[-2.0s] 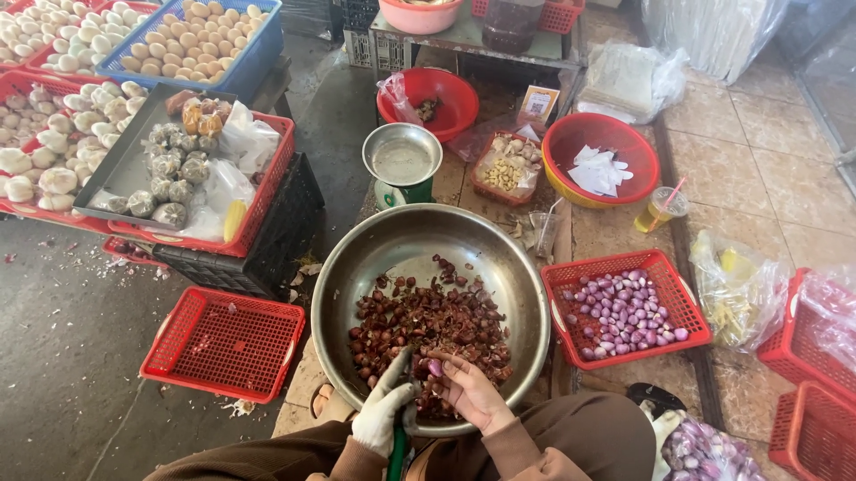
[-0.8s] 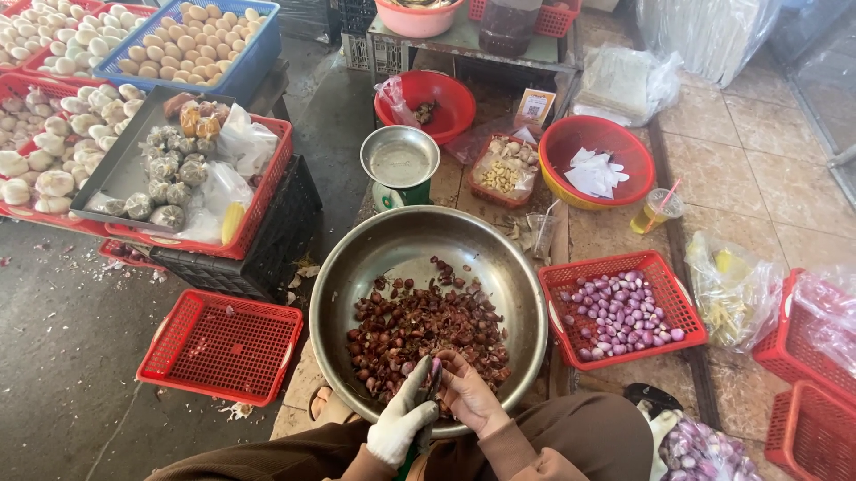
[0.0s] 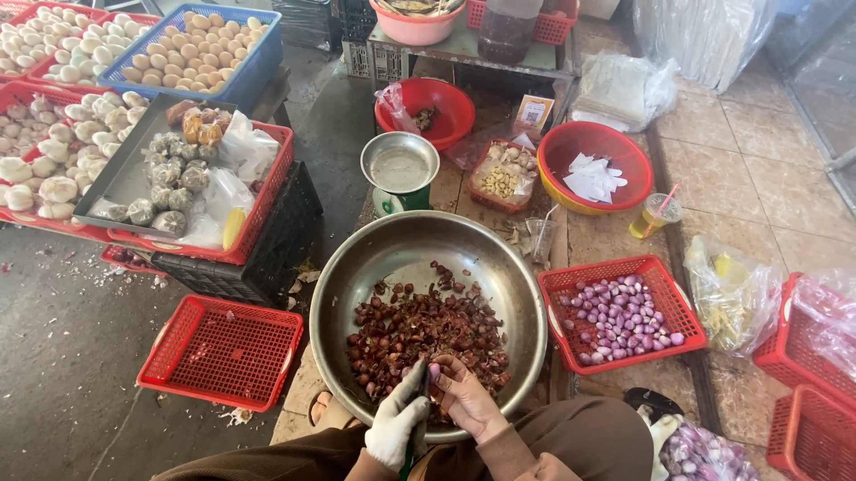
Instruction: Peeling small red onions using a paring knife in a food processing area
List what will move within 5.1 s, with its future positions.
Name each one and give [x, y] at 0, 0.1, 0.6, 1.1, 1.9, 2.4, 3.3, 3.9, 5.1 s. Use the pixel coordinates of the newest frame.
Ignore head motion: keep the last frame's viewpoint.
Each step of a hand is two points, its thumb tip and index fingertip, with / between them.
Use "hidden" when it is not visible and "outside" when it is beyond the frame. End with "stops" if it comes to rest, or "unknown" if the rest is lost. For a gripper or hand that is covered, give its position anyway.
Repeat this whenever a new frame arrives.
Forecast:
green-handled paring knife: [416, 428] [408, 429] [410, 428] [391, 429] [383, 427] [384, 426] [410, 435] [402, 441] [404, 439]
small red onion: [433, 369] [433, 371] [432, 373] [554, 312] hidden hidden hidden hidden hidden
small red onion: hidden hidden hidden hidden hidden [421, 355] [435, 371] [424, 377] [432, 375]
left hand: [426, 400]/[424, 361] [421, 395]/[414, 360] [421, 394]/[414, 361] [389, 383]/[377, 353] [382, 377]/[369, 349] [387, 381]/[377, 352] [430, 406]/[427, 365] [416, 389]/[415, 383] [427, 407]/[415, 358]
right hand: [438, 375]/[440, 360] [437, 373]/[438, 359] [437, 374]/[436, 358] [530, 332]/[520, 313] [475, 383]/[470, 389] [419, 356]/[428, 357] [436, 374]/[439, 367] [431, 380]/[420, 366] [435, 379]/[429, 362]

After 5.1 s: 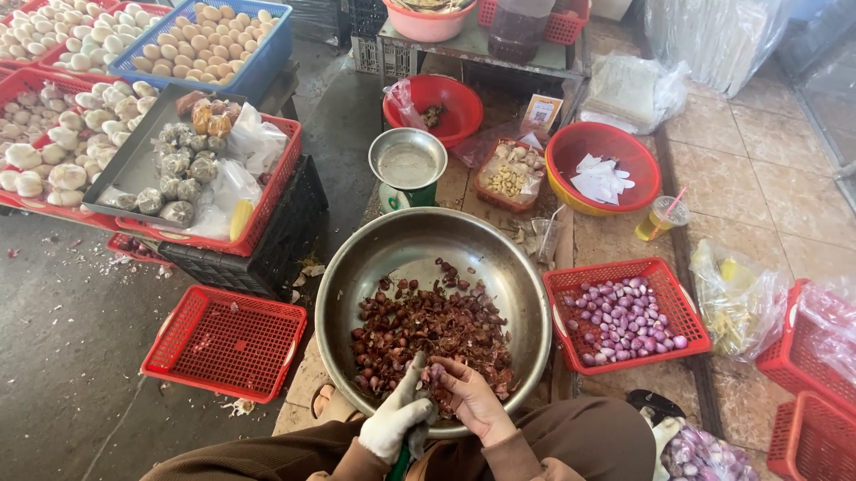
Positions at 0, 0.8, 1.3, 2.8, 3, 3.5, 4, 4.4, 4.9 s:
green-handled paring knife: [408, 434] [413, 427] [402, 424] [424, 416] [407, 426] stops
left hand: [432, 403]/[420, 354] [425, 391]/[421, 358] [405, 377]/[396, 351] [434, 399]/[434, 364] [422, 386]/[413, 352] [426, 395]/[424, 358] [424, 390]/[418, 356] [421, 403]/[416, 364] [409, 383]/[405, 352]
right hand: [439, 376]/[433, 359] [438, 377]/[436, 362] [439, 374]/[433, 354] [438, 377]/[441, 359] [439, 374]/[437, 358] [447, 369]/[438, 358] [444, 376]/[440, 355] [485, 335]/[480, 332] [444, 358]/[446, 348]

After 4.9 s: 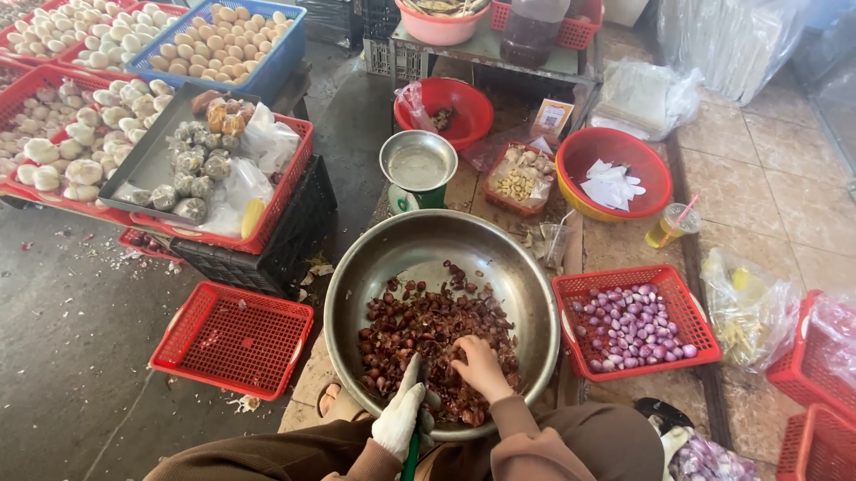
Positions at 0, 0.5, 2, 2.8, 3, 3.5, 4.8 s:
small red onion: [455, 354] [449, 370] [443, 377] [443, 379] [448, 372] [439, 381] [447, 372]
left hand: [418, 385]/[413, 354] [441, 400]/[440, 362] [418, 381]/[413, 356] [405, 374]/[398, 353] [437, 401]/[427, 353] [435, 390]/[432, 383] [438, 396]/[433, 361]
right hand: [452, 362]/[454, 351] [449, 372]/[452, 364] [449, 376]/[449, 368] [446, 379]/[443, 371] [450, 374]/[447, 363] [440, 385]/[444, 378] [448, 378]/[450, 361]

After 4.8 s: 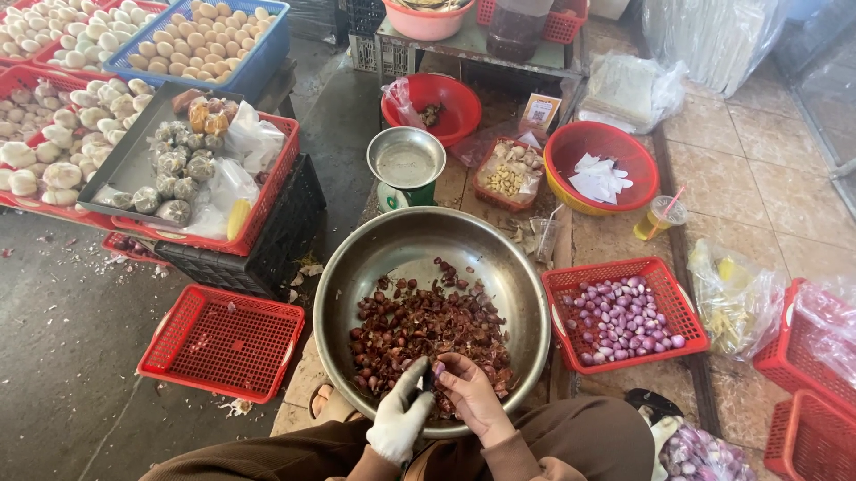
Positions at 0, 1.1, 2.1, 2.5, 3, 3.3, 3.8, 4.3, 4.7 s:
green-handled paring knife: [420, 417] [417, 407] [421, 398] [403, 421] [418, 427] [412, 423] [415, 427] [400, 425] [395, 421]
small red onion: [439, 369] [437, 368] [440, 361] [434, 367] [438, 366] [435, 365] [436, 366] [511, 331] hidden
left hand: [429, 394]/[424, 359] [427, 391]/[423, 357] [433, 392]/[432, 358] [410, 379]/[401, 350] [433, 399]/[430, 359] [423, 390]/[420, 357] [431, 402]/[424, 353] [409, 383]/[402, 354] [401, 381]/[390, 350]
right hand: [440, 375]/[441, 358] [437, 371]/[439, 356] [444, 361]/[442, 350] [442, 369]/[435, 354] [435, 376]/[438, 349] [434, 373]/[440, 344] [438, 368]/[434, 352] [516, 332]/[510, 317] [423, 330]/[424, 342]

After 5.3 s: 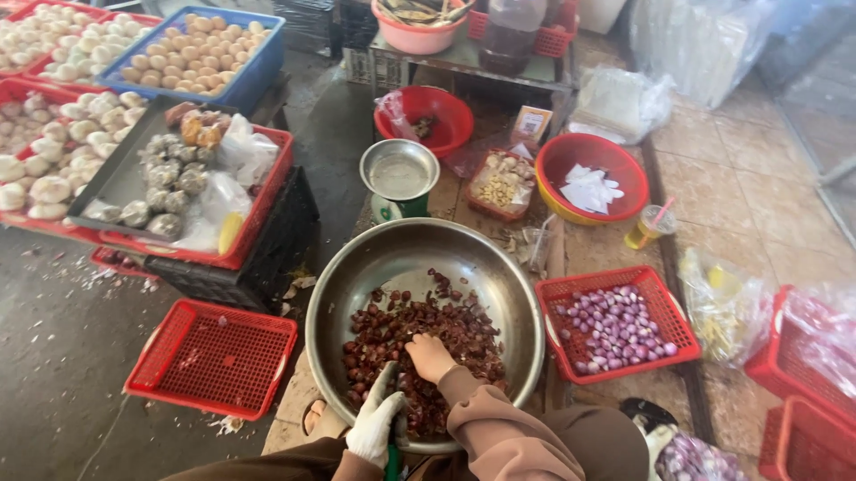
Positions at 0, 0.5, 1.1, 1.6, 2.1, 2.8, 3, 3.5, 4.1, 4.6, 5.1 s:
green-handled paring knife: [393, 436] [413, 442] [414, 448] [410, 441] [413, 432] [401, 438] [395, 438] [420, 442] [415, 445] [422, 444] [425, 426]
left hand: [400, 392]/[390, 364] [432, 417]/[425, 379] [421, 400]/[422, 389] [421, 406]/[416, 376] [423, 403]/[424, 381] [417, 401]/[413, 371] [405, 397]/[398, 361] [434, 417]/[429, 380] [421, 400]/[425, 380] [435, 419]/[433, 378] [435, 415]/[433, 380]
right hand: [420, 355]/[407, 351] [442, 389]/[433, 377] [434, 396]/[440, 369] [443, 381]/[442, 371] [437, 386]/[436, 382] [437, 391]/[429, 374] [439, 395]/[428, 379] [436, 392]/[441, 382] [428, 399]/[431, 387] [439, 389]/[446, 380] [439, 388]/[445, 381]

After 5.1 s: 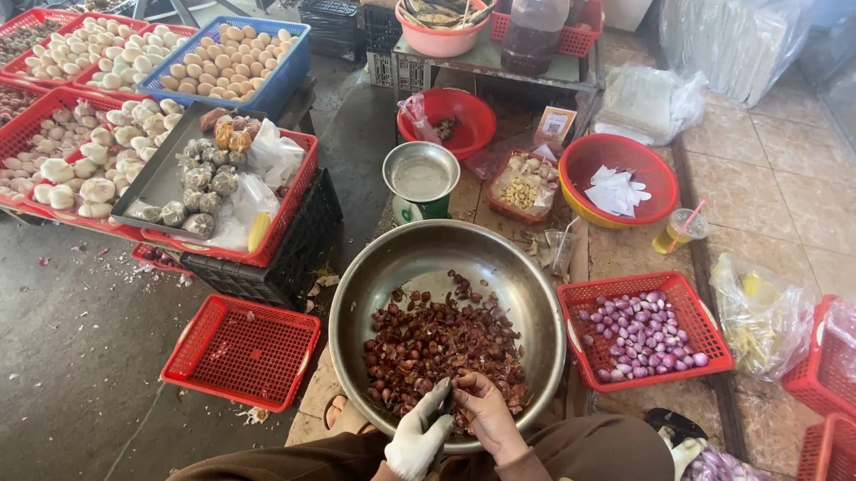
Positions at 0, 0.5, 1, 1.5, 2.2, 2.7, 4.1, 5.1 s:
green-handled paring knife: [439, 428] [434, 449] [430, 447] [429, 451] [420, 447] [421, 444] [409, 428] [435, 432]
small red onion: hidden hidden hidden hidden hidden hidden [443, 357] [454, 382]
left hand: [449, 417]/[448, 382] [447, 416]/[447, 380] [442, 413]/[442, 380] [447, 421]/[442, 376] [442, 414]/[427, 369] [434, 405]/[428, 371] [397, 390]/[395, 369] [442, 406]/[441, 379]
right hand: [454, 391]/[460, 384] [455, 390]/[460, 382] [454, 388]/[455, 369] [453, 390]/[455, 374] [455, 389]/[448, 373] [457, 386]/[446, 370] [445, 362]/[438, 351] [448, 389]/[449, 383]

